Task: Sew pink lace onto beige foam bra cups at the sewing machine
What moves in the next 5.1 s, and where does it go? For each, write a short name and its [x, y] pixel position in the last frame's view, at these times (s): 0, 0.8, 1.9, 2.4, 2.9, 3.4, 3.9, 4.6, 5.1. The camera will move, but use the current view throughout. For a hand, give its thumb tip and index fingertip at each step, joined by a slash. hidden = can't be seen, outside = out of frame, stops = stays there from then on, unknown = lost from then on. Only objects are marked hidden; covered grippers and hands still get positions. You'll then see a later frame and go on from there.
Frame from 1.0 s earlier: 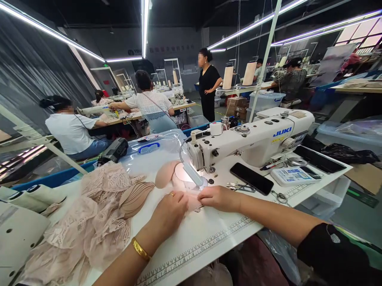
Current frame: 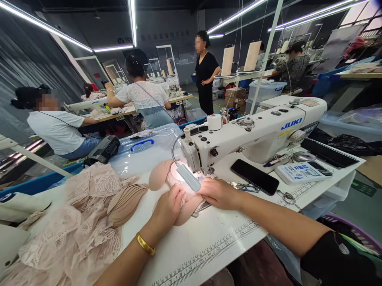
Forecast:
beige foam bra cup with pink lace: [189, 205] [187, 206] [190, 200] [193, 199] [193, 198] [195, 194] [197, 196] [193, 198] [174, 228]
left hand: [183, 190]/[182, 199] [182, 189]/[183, 198] [195, 209]/[198, 206] [197, 208]/[202, 200] [197, 208]/[202, 199] [196, 199]/[200, 197] [196, 193]/[194, 198] [182, 192]/[189, 195] [165, 260]/[168, 245]
right hand: [202, 194]/[197, 196] [208, 197]/[210, 202] [208, 201]/[204, 205] [212, 203]/[208, 206] [211, 201]/[209, 205] [209, 195]/[208, 199] [209, 191]/[210, 195] [205, 193]/[202, 196] [193, 225]/[194, 198]

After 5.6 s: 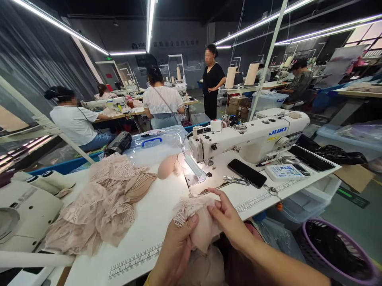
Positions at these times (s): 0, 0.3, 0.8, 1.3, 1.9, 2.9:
beige foam bra cup with pink lace: [199, 220] [203, 217] [207, 213] [207, 210] [204, 209] [204, 197]
left hand: [196, 211]/[194, 195] [190, 204]/[193, 198] [196, 198]/[200, 196] [197, 194]/[200, 194] [198, 190]/[197, 190] [187, 201]/[190, 204]
right hand: [210, 205]/[210, 190] [210, 208]/[211, 186] [212, 207]/[213, 186] [213, 203]/[213, 186] [214, 198]/[211, 185] unknown

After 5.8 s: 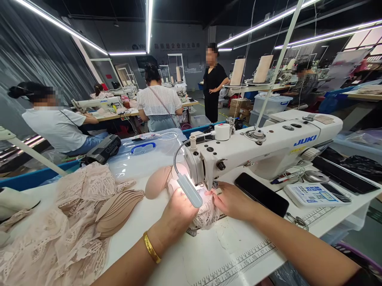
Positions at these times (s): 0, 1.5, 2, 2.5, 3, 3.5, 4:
right hand: [216, 196]/[210, 198] [216, 200]/[204, 196] [216, 198]/[211, 201] [216, 193]/[211, 196] [216, 203]/[211, 208] [216, 207]/[214, 214] [213, 205]/[211, 209]

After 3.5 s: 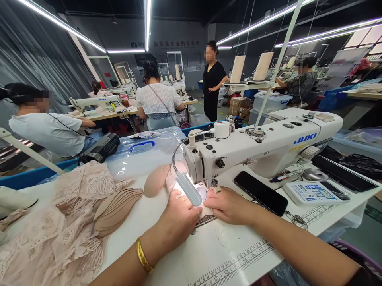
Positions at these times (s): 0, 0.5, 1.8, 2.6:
beige foam bra cup with pink lace: [202, 207] [194, 204] [182, 211] [190, 208]
left hand: [193, 211]/[197, 217] [190, 197]/[191, 204] [185, 215]/[189, 224] [198, 196]/[204, 203]

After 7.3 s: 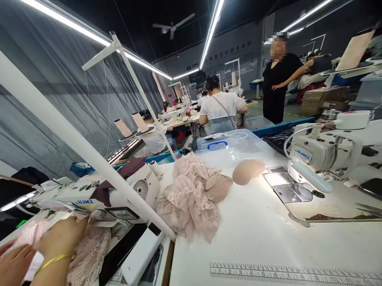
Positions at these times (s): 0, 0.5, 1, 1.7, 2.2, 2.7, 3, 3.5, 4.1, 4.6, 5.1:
pink lace piece: hidden hidden [213, 215] [219, 236] [219, 235] [219, 234] [228, 226] [260, 220] [298, 213] [256, 204] [311, 213]
metal thread snips: [371, 210] [371, 210] [371, 210] [371, 210] [371, 210] [371, 210] [371, 210] [340, 214] [298, 220] [378, 218] outside

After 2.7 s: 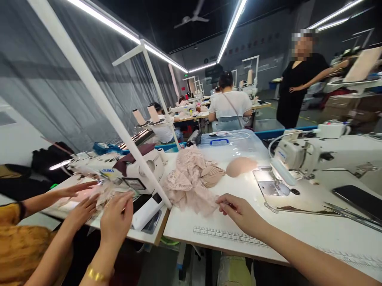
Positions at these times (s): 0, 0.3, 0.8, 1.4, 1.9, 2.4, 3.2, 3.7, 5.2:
pink lace piece: [203, 202] [209, 195] [233, 195] [263, 195] [236, 187] [271, 195] [291, 211] [318, 227] [289, 207]
metal thread snips: [358, 218] [358, 218] [318, 213] [271, 207] [338, 215] [363, 221] stops
left hand: [133, 198]/[138, 193] [197, 201]/[207, 188] unknown
right hand: [220, 203]/[217, 206] [231, 203]/[221, 202] [342, 205]/[335, 200] [285, 210]/[283, 213] [343, 218]/[340, 219] [303, 215]/[287, 196] [304, 197]/[300, 199] [296, 192]/[297, 197] [292, 179]/[294, 190]

